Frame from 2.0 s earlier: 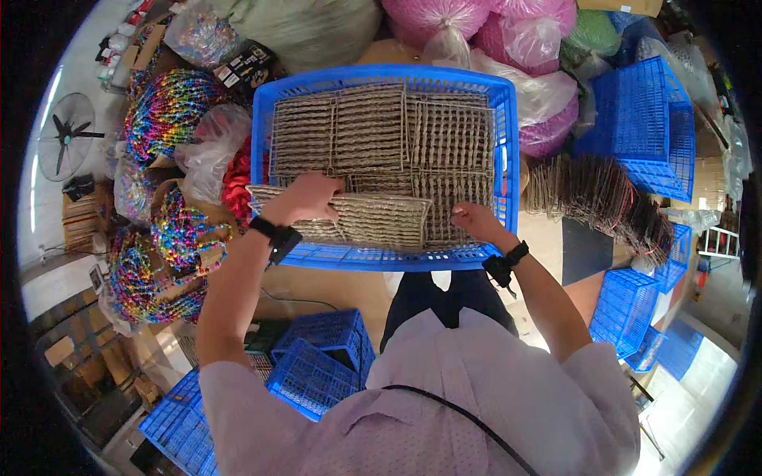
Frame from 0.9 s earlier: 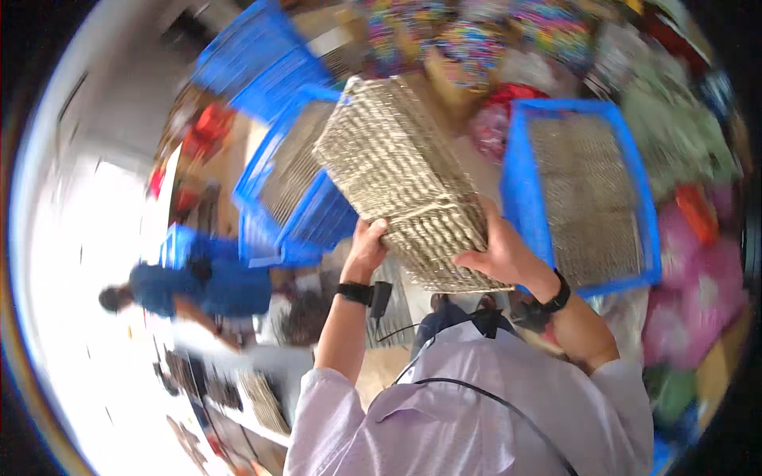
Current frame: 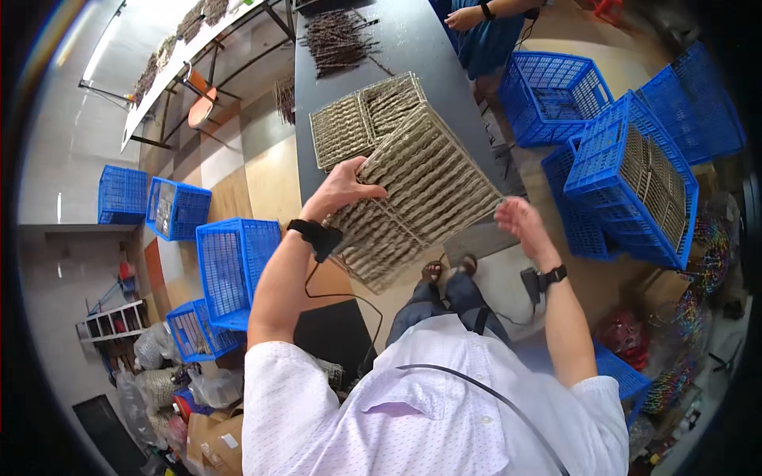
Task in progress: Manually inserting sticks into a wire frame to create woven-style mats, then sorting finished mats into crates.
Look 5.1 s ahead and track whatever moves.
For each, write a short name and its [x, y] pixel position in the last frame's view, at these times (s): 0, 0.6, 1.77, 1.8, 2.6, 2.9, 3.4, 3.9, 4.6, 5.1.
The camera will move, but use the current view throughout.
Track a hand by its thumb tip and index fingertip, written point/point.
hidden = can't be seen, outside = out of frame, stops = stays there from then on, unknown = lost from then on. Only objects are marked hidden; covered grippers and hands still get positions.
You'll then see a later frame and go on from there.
wire frame mat of beige twisted sticks: [402, 202] [396, 208] [389, 164] [389, 163] [389, 169] [388, 167] [393, 170] stops
left hand: [389, 192]/[381, 172] [398, 195]/[391, 169] [392, 174]/[381, 150] [392, 174]/[382, 150] [394, 174]/[384, 152] stops
right hand: [506, 209]/[500, 206] [456, 188]/[466, 185] [446, 145]/[456, 143] [446, 143]/[456, 142] [449, 173]/[460, 165] [437, 125]/[447, 118] [452, 158]/[460, 151] [452, 176]/[464, 168] [428, 207]/[413, 156] [429, 206]/[415, 155]

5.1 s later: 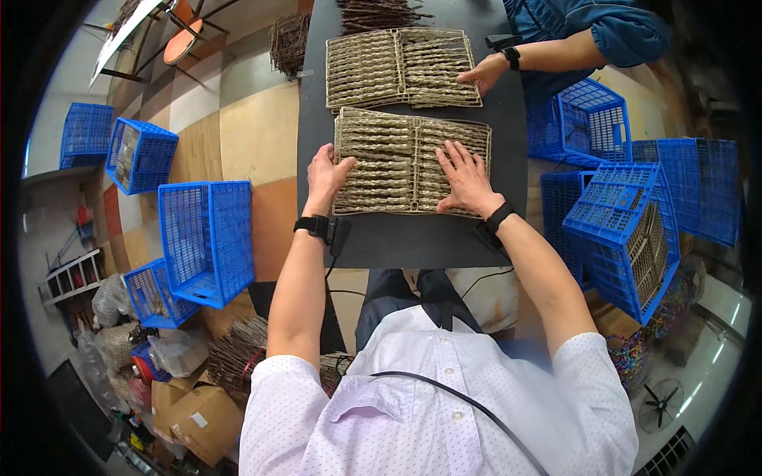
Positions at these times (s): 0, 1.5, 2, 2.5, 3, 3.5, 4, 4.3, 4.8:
handful of beige twisted sticks: hidden hidden [451, 165] [520, 143] [450, 164] [450, 159] hidden hidden hidden
left hand: [353, 159]/[327, 143] [350, 156]/[348, 151] [350, 163]/[343, 154] [351, 166]/[341, 153] [349, 165]/[338, 152] [350, 159]/[330, 147] [366, 179]/[331, 160] stops
right hand: [442, 210]/[441, 150] [449, 175]/[446, 160] [452, 179]/[448, 160] [511, 136]/[513, 135] [461, 173]/[458, 161] [454, 168]/[451, 149] [469, 170]/[480, 146] [483, 179]/[500, 169] [476, 192]/[500, 176]

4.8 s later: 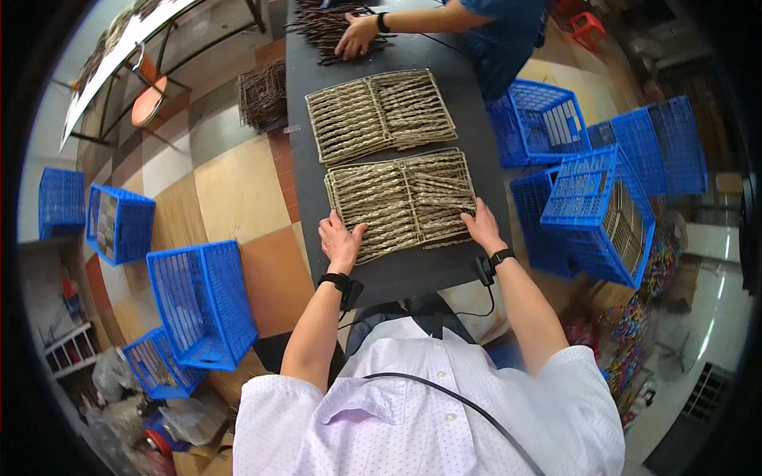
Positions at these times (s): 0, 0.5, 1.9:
left hand: [364, 227]/[334, 212] [371, 228]/[329, 209] [409, 224]/[393, 192]
right hand: [464, 215]/[481, 196] [435, 215]/[432, 170] [435, 215]/[425, 188]

